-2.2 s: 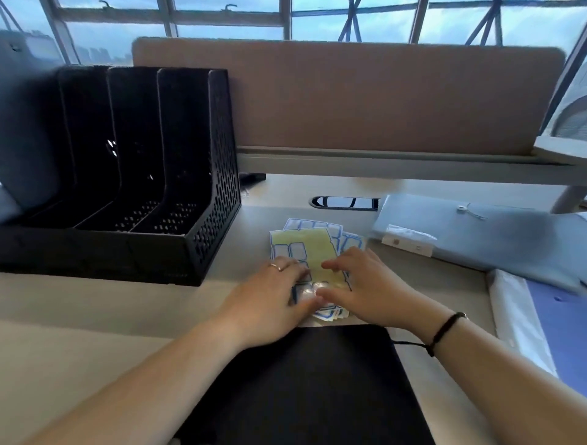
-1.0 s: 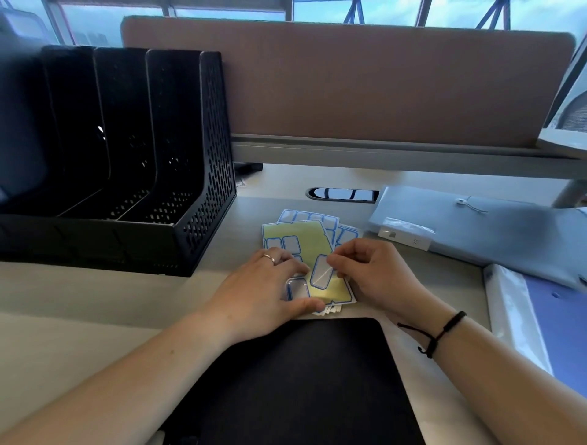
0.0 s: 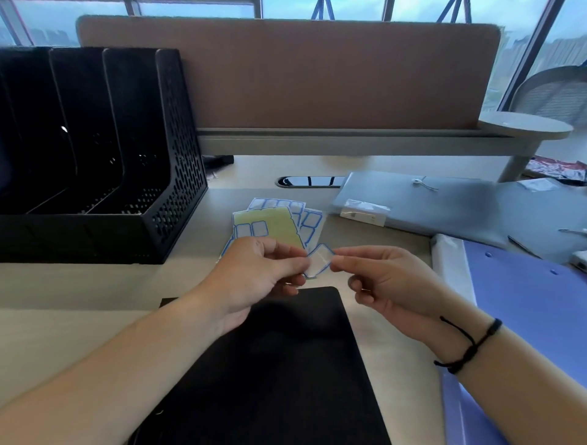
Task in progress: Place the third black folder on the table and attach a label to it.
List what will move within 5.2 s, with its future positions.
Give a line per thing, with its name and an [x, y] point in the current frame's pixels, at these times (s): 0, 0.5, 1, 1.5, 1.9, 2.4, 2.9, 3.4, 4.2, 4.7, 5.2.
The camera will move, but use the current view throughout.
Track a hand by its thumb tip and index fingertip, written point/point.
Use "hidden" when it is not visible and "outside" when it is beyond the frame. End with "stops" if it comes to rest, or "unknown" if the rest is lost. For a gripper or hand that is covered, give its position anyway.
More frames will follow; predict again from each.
blue-bordered white label: [318, 261] [321, 301] [316, 298] [314, 298] [315, 300] [313, 301] stops
left hand: [308, 266]/[306, 261] [319, 292]/[319, 290] [316, 293]/[305, 286] [309, 285]/[303, 292] [308, 289]/[302, 295] [306, 295]/[297, 290] [300, 290]/[282, 290] [315, 331]/[314, 275] [305, 336]/[302, 308] [313, 332]/[306, 284] [307, 337]/[304, 303]
right hand: [332, 267]/[329, 263] [324, 288]/[340, 297] [318, 283]/[333, 297] [316, 281]/[334, 296] [315, 282]/[333, 295] [319, 286]/[339, 296] [314, 280]/[353, 296] [316, 336]/[306, 281] [320, 370]/[300, 285] [307, 358]/[299, 279] [313, 373]/[303, 286]

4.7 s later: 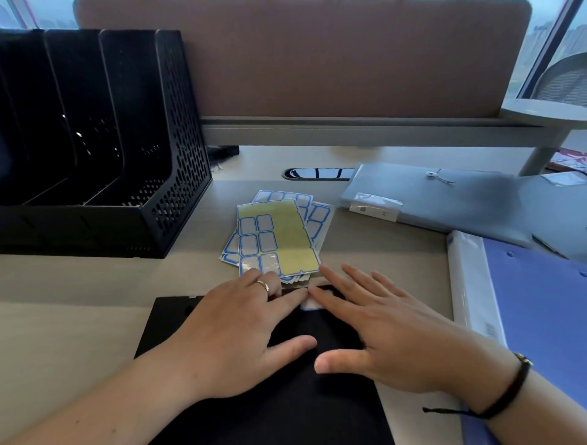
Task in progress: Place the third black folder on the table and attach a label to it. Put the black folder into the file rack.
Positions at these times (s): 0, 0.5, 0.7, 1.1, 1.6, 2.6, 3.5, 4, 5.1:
black clip folder: [264, 381] [264, 381] [264, 381] [264, 381] [264, 381] [228, 393] outside outside outside
blue-bordered white label: [314, 301] [315, 299] [317, 300] [317, 300] [317, 300] [295, 321] outside outside outside
left hand: [319, 336]/[312, 283] [313, 340]/[310, 303] [313, 344]/[306, 311] [314, 342]/[293, 321] [304, 343]/[299, 297] [114, 427]/[126, 393] unknown
right hand: [313, 363]/[306, 277] [320, 380]/[309, 285] [333, 370]/[324, 279] [326, 361]/[313, 278] [331, 339]/[327, 280] outside/[235, 344] outside outside [96, 229]/[96, 159]

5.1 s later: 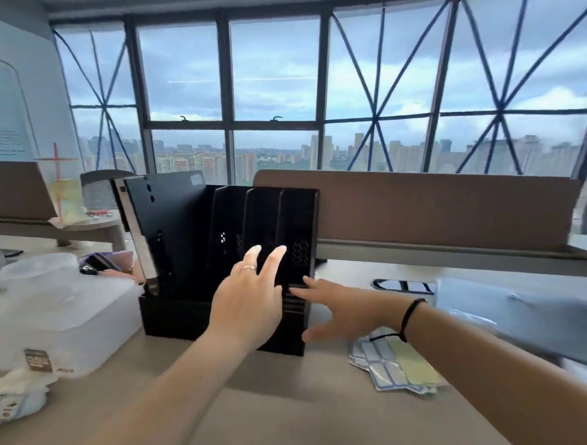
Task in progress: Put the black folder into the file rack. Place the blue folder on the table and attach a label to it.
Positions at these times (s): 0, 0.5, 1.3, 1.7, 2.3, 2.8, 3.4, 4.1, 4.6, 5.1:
yellow label sheet: [402, 362] [402, 362] [402, 362] [402, 362] [402, 362] [385, 348] [384, 350] [387, 349] [391, 355] [387, 355]
left hand: [279, 282]/[280, 242] [545, 384]/[533, 338] outside outside [385, 388]/[374, 360] [371, 346]/[362, 330] [379, 357]/[364, 324] [376, 358]/[359, 315] [362, 348]/[349, 309] [360, 345]/[343, 305]
right hand: [302, 333]/[291, 280] outside outside outside/[486, 444] [405, 395]/[405, 388] [388, 348]/[378, 334] [380, 354]/[373, 344] [371, 353]/[370, 318] [373, 351]/[369, 320] [375, 352]/[365, 333]

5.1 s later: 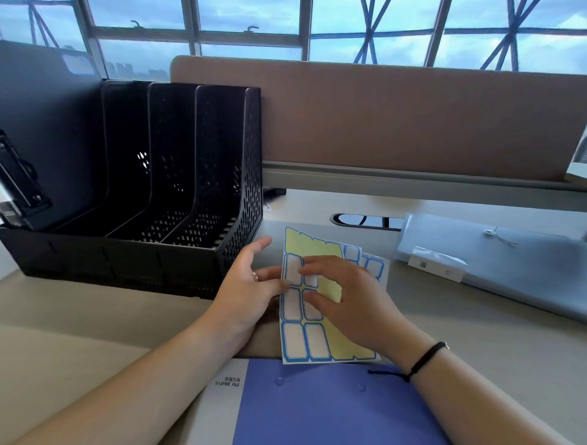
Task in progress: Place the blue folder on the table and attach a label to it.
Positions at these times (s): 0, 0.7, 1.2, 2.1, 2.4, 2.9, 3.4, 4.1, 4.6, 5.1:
yellow label sheet: [323, 298] [336, 309] [334, 312] [312, 284] [314, 295] stops
blue-bordered white label: [311, 273] [326, 277] [327, 284] [392, 355] [382, 356] [394, 360] [398, 380] stops
left hand: [290, 286]/[275, 240] [298, 291]/[298, 239] [295, 288]/[307, 253] [377, 344]/[373, 314] [398, 391]/[386, 337] [386, 374]/[384, 374] [385, 397]/[388, 390] [391, 394]/[396, 379] [391, 391]/[395, 382] [395, 394]/[392, 391]
right hand: [306, 295]/[298, 272] [306, 279]/[301, 253] [318, 268]/[320, 268] [431, 362]/[413, 363] [431, 381]/[407, 368] [418, 367]/[417, 374] [405, 379]/[431, 372] [413, 377]/[435, 369] stops

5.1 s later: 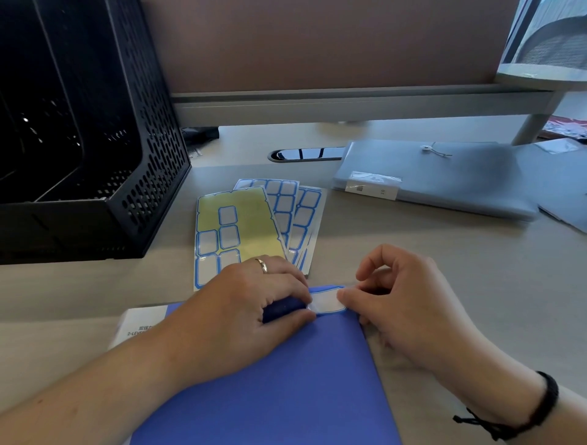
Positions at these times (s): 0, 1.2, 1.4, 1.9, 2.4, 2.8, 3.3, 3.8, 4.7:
blue folder: [259, 381] [258, 384] [254, 383] [249, 392] [243, 394] [243, 393] [243, 390] [243, 395] [207, 429]
blue-bordered white label: [327, 301] [325, 299] [327, 297] [317, 300] [320, 304] [315, 304] [317, 303] [314, 307] [281, 238]
left hand: [312, 312]/[313, 310] [315, 292]/[314, 277] [324, 301]/[305, 299] [314, 278]/[285, 304] [334, 321]/[279, 312] [307, 271]/[267, 299] [305, 281]/[313, 278] [316, 333]/[322, 270] [73, 417]/[29, 276]
right hand: [339, 292]/[358, 283] [311, 294]/[339, 298] [322, 272]/[334, 295] [309, 286]/[326, 305] [322, 272]/[342, 316] [312, 292]/[319, 308] [313, 304]/[309, 298] [298, 298]/[321, 310] [318, 323]/[295, 283]

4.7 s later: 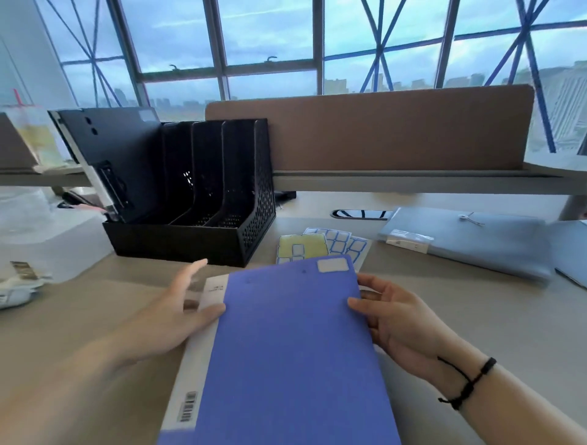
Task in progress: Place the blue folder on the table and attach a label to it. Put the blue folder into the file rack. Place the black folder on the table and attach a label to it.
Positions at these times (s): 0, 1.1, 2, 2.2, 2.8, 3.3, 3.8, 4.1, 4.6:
blue folder: [280, 353] [66, 178] [102, 132] [112, 154] [127, 162] [127, 162] hidden hidden hidden
blue-bordered white label: [333, 265] [109, 71] [130, 46] [133, 94] [152, 112] [152, 112] hidden hidden hidden
left hand: [235, 310]/[216, 255] outside [70, 106]/[6, 63] [88, 137]/[26, 95] [114, 182]/[99, 131] [278, 227]/[288, 174] [473, 269]/[485, 237] [569, 308]/[576, 276] outside
right hand: [348, 304]/[337, 282] [33, 274]/[89, 190] [102, 203]/[129, 152] [105, 210]/[139, 165] [145, 225]/[150, 169] [309, 236]/[313, 214] outside outside outside

